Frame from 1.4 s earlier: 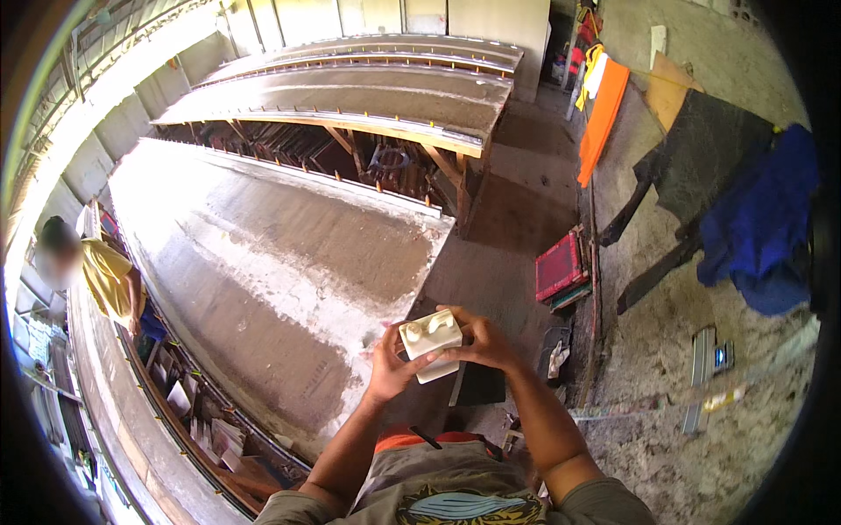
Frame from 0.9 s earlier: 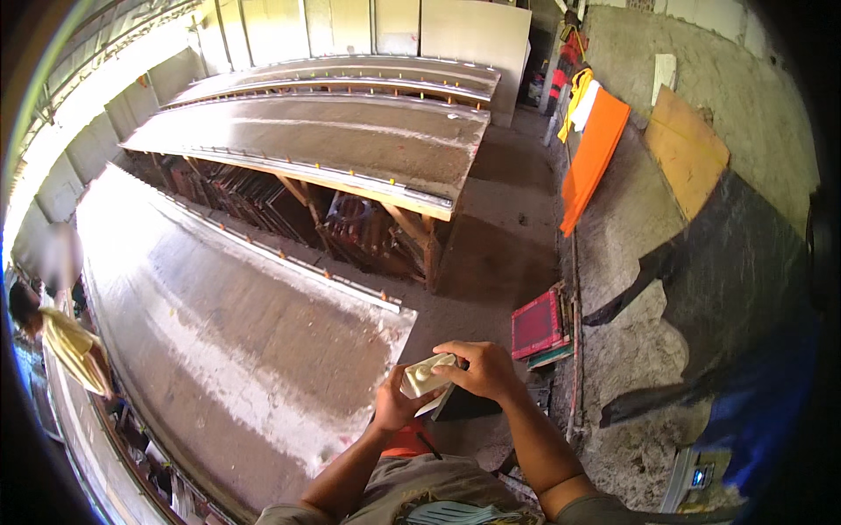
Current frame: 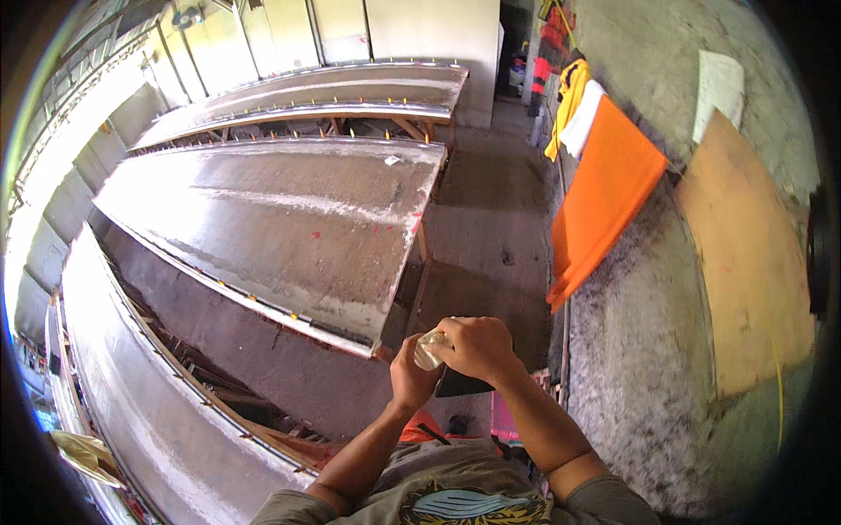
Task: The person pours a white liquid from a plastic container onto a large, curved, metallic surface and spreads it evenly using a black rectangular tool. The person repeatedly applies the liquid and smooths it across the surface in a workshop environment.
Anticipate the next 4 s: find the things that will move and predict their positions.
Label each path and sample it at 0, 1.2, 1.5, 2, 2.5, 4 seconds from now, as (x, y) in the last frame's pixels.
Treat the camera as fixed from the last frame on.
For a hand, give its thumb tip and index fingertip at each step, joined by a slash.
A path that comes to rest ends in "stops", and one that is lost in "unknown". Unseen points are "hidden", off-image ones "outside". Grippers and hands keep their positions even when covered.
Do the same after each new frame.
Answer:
white plastic jug: (431, 350) (477, 120) (472, 101) (470, 75) (465, 63) (434, 69)
black rectangular scraper: (463, 383) (500, 117) (502, 103) (492, 78) (481, 69) (452, 67)
left hand: (445, 358)/(425, 335) (483, 130)/(466, 125) (474, 105)/(459, 103) (474, 77)/(460, 75) (488, 74)/(475, 74) (452, 69)/(449, 71)
right hand: (432, 345)/(444, 334) (486, 102)/(490, 100) (481, 94)/(479, 87) (476, 74)/(472, 73) (469, 61)/(467, 63) (450, 63)/(443, 67)

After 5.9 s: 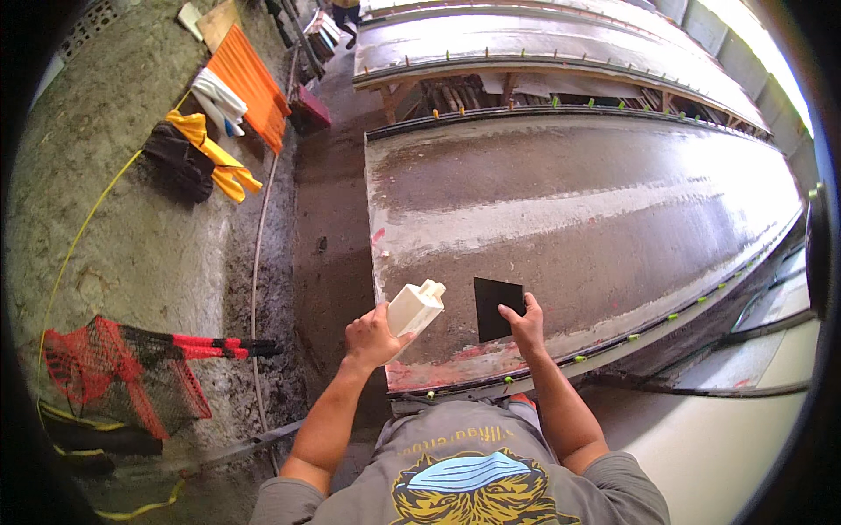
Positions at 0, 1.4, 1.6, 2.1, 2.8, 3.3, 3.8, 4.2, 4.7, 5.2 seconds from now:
white plastic jug: (414, 310) (429, 312) (427, 311) (490, 306) (530, 298) (580, 287) (422, 310) (353, 335) (337, 341) (349, 364)
black rectangular scraper: (498, 308) (507, 289) (503, 285) (547, 265) (611, 267) (638, 273) (554, 267) (469, 288) (424, 339) (455, 286)
left hand: (412, 335)/(388, 310) (427, 338)/(396, 319) (425, 338)/(396, 321) (480, 332)/(462, 313) (513, 323)/(499, 303) (566, 309)/(554, 283) (434, 331)/(404, 316) (369, 354)/(342, 338) (356, 359)/(329, 345) (380, 373)/(346, 369)
right hand: (501, 307)/(509, 298) (514, 288)/(519, 277) (510, 285)/(515, 273) (552, 264)/(558, 256) (614, 267)/(621, 262) (640, 274)/(645, 270) (555, 278)/(560, 272) (460, 293)/(468, 281) (440, 346)/(421, 338) (475, 287)/(454, 302)

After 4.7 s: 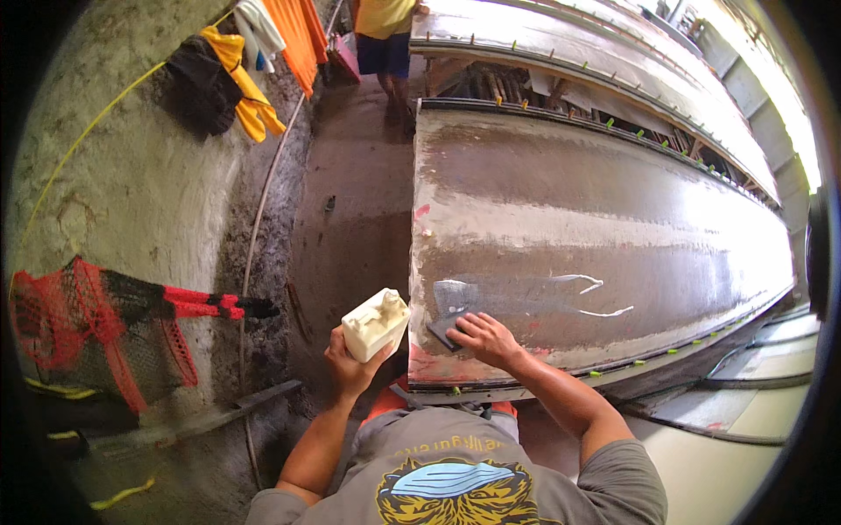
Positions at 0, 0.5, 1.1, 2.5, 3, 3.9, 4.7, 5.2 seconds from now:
white plastic jug: (376, 324) (394, 356) (412, 370) (427, 372) (418, 346) (381, 340) (439, 410) (454, 405)
black rectangular scraper: (451, 329) (490, 280) (477, 272) (441, 271) (521, 264) (447, 319) (500, 322) (524, 321)
left hand: (388, 345)/(358, 325) (422, 366)/(384, 358) (441, 375)/(406, 377) (453, 382)/(417, 383) (442, 362)/(405, 352) (403, 360)/(364, 346) (466, 408)/(422, 412) (480, 403)/(438, 406)
right hand: (465, 339)/(448, 329) (509, 286)/(487, 296) (497, 277)/(482, 290) (466, 268)/(445, 272) (533, 276)/(525, 263) (460, 330)/(445, 315) (521, 323)/(500, 329) (545, 324)/(524, 328)

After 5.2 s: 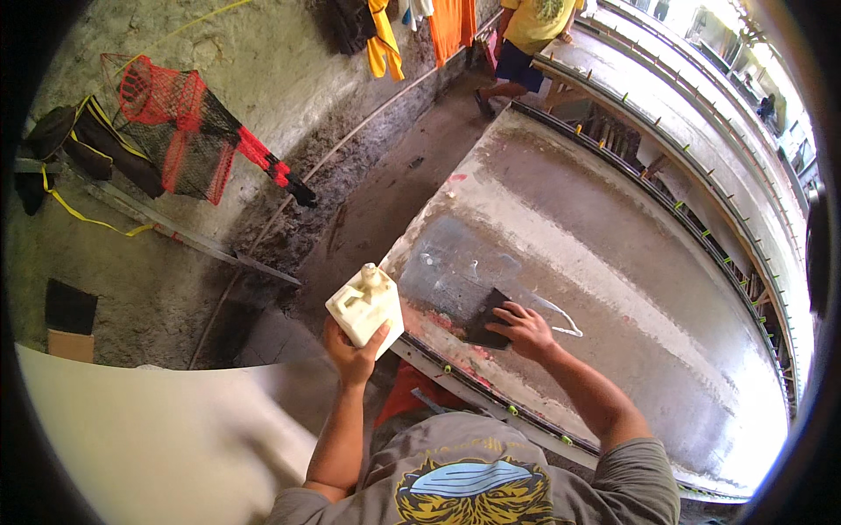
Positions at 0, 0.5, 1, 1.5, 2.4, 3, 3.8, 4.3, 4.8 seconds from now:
white plastic jug: (365, 308) (373, 287) (361, 274) (361, 304) (413, 315) (416, 317) (400, 262) (380, 246) (367, 254)
black rectangular scraper: (491, 320) (502, 284) (440, 274) (487, 259) (525, 291) (553, 323) (555, 311) (544, 287) (518, 286)
left hand: (385, 324)/(354, 300) (388, 307)/(363, 287) (374, 295)/(348, 275) (383, 320)/(351, 300) (432, 335)/(398, 308) (436, 335)/(403, 309) (405, 287)/(393, 255) (385, 272)/(374, 238) (376, 280)/(357, 244)
right hand: (509, 337)/(488, 326) (524, 297)/(502, 289) (461, 278)/(435, 280) (509, 270)/(484, 267) (553, 306)/(529, 292) (575, 341)/(557, 326) (548, 315)/(553, 313) (533, 280)/(537, 282) (535, 308)/(520, 292)

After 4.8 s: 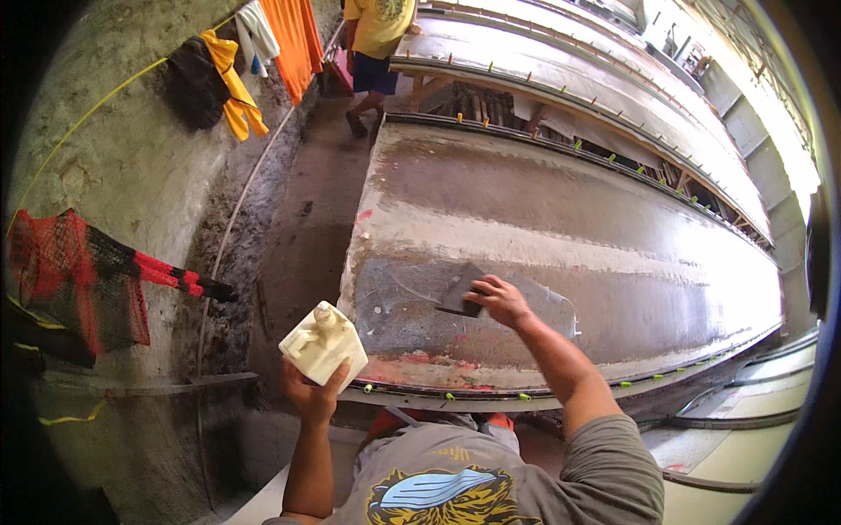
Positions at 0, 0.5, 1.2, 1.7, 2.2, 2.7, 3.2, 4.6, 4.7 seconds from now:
white plastic jug: (323, 345) (380, 376) (404, 412) (402, 421) (447, 441) (424, 437) (385, 439) (393, 439) (395, 438)
black rectangular scraper: (464, 291) (462, 311) (454, 348) (515, 347) (415, 336) (461, 331) (361, 337) (444, 337) (457, 337)
left hand: (346, 365)/(309, 340) (404, 386)/(360, 374) (431, 416)/(387, 414) (428, 421)/(385, 426) (469, 438)/(428, 449) (447, 432)/(407, 442) (410, 436)/(375, 443) (419, 436)/(383, 446) (421, 435)/(385, 445)
right hand: (488, 302)/(468, 296) (483, 326)/(462, 317) (469, 357)/(454, 343) (531, 349)/(511, 351) (429, 344)/(410, 339) (482, 331)/(463, 331) (380, 339)/(375, 333) (471, 332)/(448, 340) (478, 331)/(456, 340)

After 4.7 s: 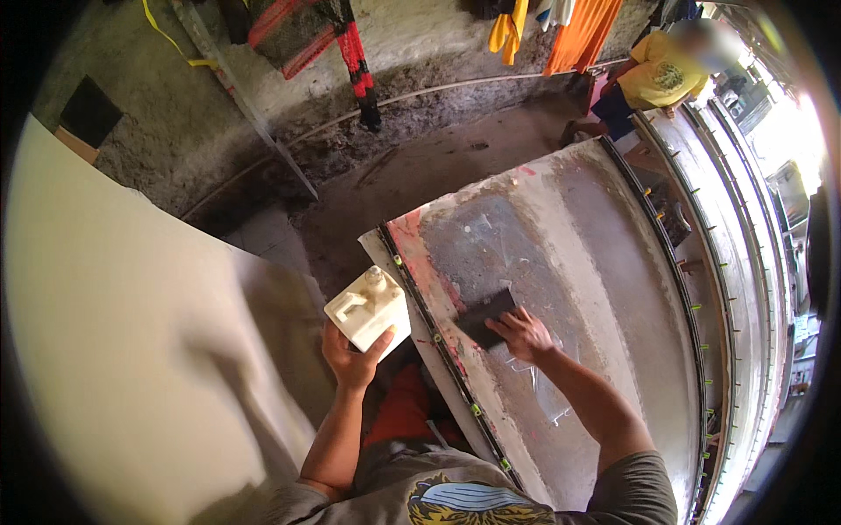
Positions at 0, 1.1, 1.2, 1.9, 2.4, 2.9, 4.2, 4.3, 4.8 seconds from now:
white plastic jug: (369, 310) (426, 347) (430, 350) (449, 341) (441, 246) (420, 222) (464, 256) (470, 264) (473, 310)
black rectangular scraper: (488, 319) (509, 374) (521, 396) (520, 376) (506, 286) (487, 240) (565, 349) (572, 365) (577, 384)
left hand: (388, 333)/(355, 306) (443, 369)/(413, 338) (446, 371)/(416, 340) (463, 365)/(437, 329) (446, 270)/(429, 240) (426, 248)/(411, 213) (471, 285)/(455, 242) (476, 294)/(460, 250) (478, 336)/(462, 294)
right hand: (505, 334)/(485, 319) (523, 394)/(507, 377) (531, 411)/(517, 395) (530, 392)/(517, 375) (517, 302)/(501, 289) (501, 258)/(485, 244) (568, 367)/(558, 345) (574, 380)/(567, 360) (577, 394)/(572, 377)

